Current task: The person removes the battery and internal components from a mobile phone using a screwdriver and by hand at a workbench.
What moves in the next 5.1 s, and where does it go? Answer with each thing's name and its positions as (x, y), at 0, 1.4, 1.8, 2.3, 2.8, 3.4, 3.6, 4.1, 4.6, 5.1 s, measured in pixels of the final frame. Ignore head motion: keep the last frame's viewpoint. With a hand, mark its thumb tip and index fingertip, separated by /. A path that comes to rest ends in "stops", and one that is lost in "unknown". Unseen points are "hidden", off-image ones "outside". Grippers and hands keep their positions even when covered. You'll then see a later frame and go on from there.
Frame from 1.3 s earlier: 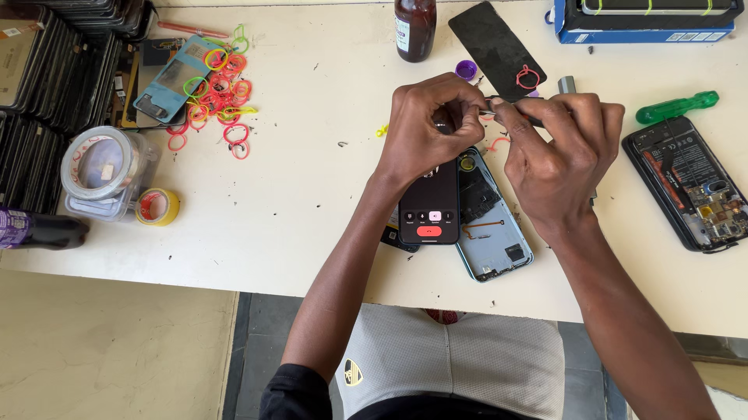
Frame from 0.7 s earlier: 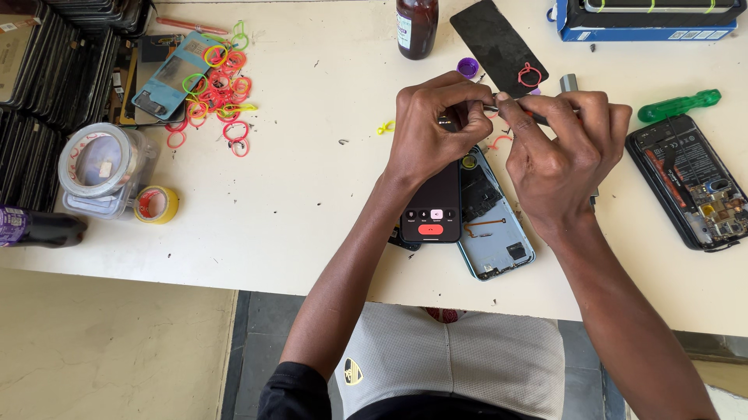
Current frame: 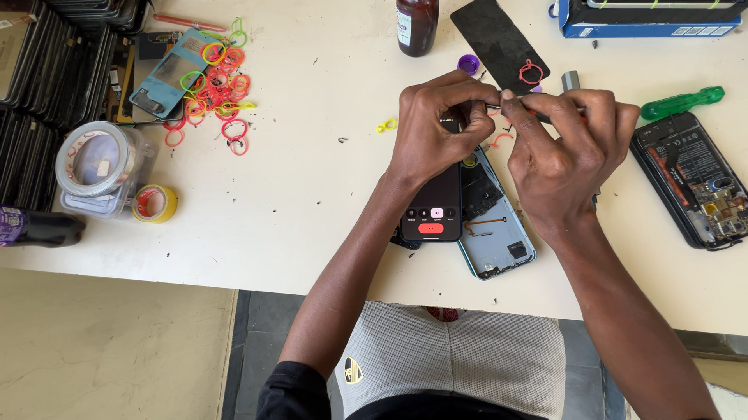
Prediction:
orange and grey screwdriver: (534, 113) (543, 110) (529, 116) (528, 116) (548, 115) (526, 114) (521, 109) (489, 158) (506, 141) (416, 104)
black smartphone with lit screen: (432, 188) (432, 188) (432, 188) (432, 188) (432, 188) (432, 188) (432, 188) (432, 188) (439, 173) (366, 140)
left hand: (479, 110)/(495, 98) (480, 105)/(487, 94) (473, 99)/(481, 84) (472, 99)/(480, 82) (436, 72)/(446, 62) (442, 75)/(442, 88) (443, 63)/(440, 83) (421, 66)/(406, 101) (420, 46)/(424, 78) (275, 33)/(305, 51)
right hand: (528, 104)/(509, 102) (537, 99)/(515, 100) (510, 112)/(514, 112) (512, 118)/(515, 114) (551, 109)/(557, 110) (504, 109)/(515, 103) (515, 104)/(516, 110) (450, 157)/(463, 119) (460, 163)/(473, 104) (383, 130)/(414, 73)

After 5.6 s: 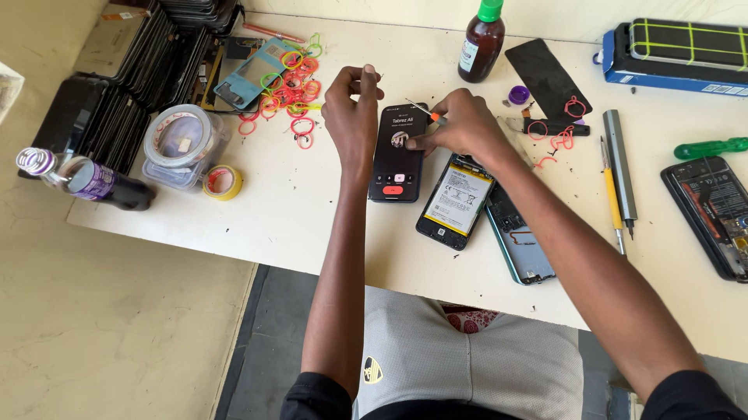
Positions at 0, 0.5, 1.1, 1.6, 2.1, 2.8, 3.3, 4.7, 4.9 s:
orange and grey screwdriver: (438, 118) (511, 108) (563, 147) (611, 130) (596, 138) (609, 136) (601, 127) (585, 144) (582, 148)
opened phone with yellow-edged battery: (458, 196) (467, 195) (495, 194) (571, 180) (563, 103) (550, 171) (529, 184) (528, 181) (525, 178)
left hand: (367, 66)/(376, 81) (475, 180)/(448, 149) (493, 190)/(474, 161) (557, 165)/(543, 136) (512, 87)/(490, 73) (543, 94)/(568, 129) (505, 85)/(548, 129) (521, 101)/(541, 137) (519, 100)/(536, 139)
right hand: (412, 149)/(433, 123) (480, 118)/(481, 116) (537, 151)/(533, 140) (592, 112)/(581, 139) (569, 130)/(563, 145) (569, 136)/(564, 134) (585, 127)/(596, 111) (592, 133)/(592, 125) (586, 141)/(584, 132)

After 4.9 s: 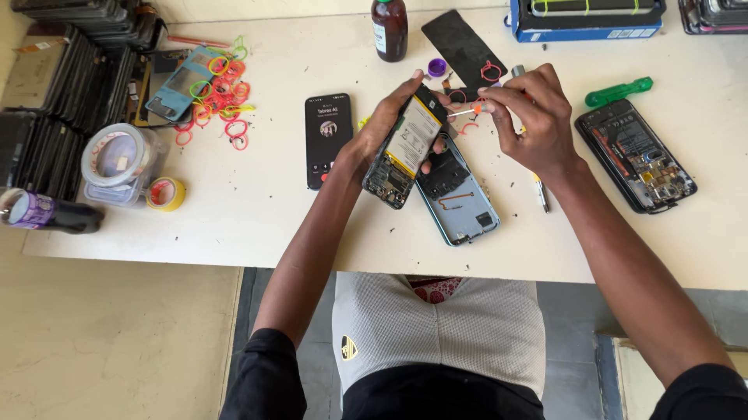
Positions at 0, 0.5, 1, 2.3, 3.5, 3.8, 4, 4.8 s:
orange and grey screwdriver: (489, 107) (498, 91) (494, 95) (491, 91) (487, 98) (486, 100) stops
left hand: (417, 70)/(449, 106) (409, 69)/(448, 94) (403, 67)/(440, 90) (402, 68)/(446, 93) (398, 68)/(436, 88) (393, 66)/(434, 85) (396, 67)/(436, 86) (406, 70)/(440, 93)
right hand: (491, 100)/(487, 91) (496, 79)/(512, 65) (499, 81)/(494, 80) (501, 91)/(490, 75) (482, 103)/(484, 86) (489, 100)/(482, 93) (486, 103)/(480, 95) (488, 102)/(483, 87)

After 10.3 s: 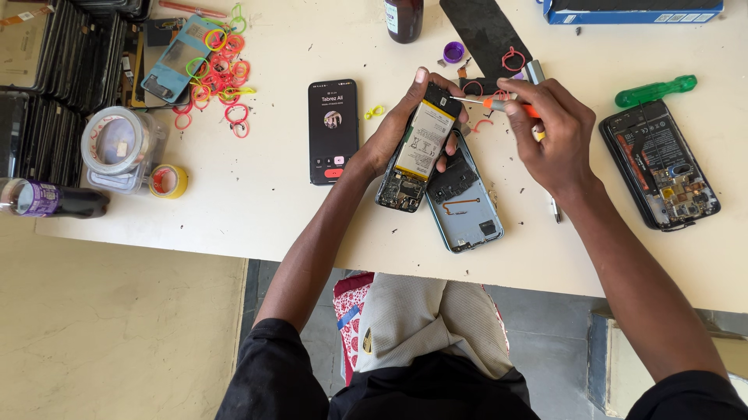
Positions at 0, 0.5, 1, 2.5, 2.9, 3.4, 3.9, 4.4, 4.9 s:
left hand: (416, 72)/(460, 97) (418, 70)/(459, 96) (418, 70)/(459, 95) (450, 105)/(461, 114) (455, 98)/(467, 117) (425, 75)/(468, 109) stops
right hand: (508, 103)/(504, 83) (504, 113)/(503, 88) (509, 101)/(505, 79) (512, 108)/(504, 84) (511, 115)/(511, 85) (498, 115)/(495, 84) (503, 117)/(493, 83) (505, 114)/(491, 93) (499, 104)/(496, 91)

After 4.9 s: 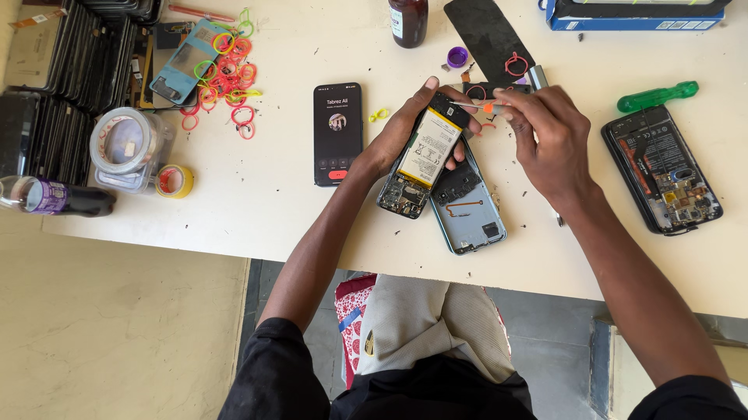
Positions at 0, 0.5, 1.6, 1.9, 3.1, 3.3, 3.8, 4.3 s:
right hand: (503, 106)/(500, 93) (505, 119)/(489, 111) (504, 110)/(493, 89) (497, 120)/(493, 99) (494, 125)/(490, 102) (495, 123)/(487, 102) (503, 118)/(496, 109) (501, 112)/(484, 98)

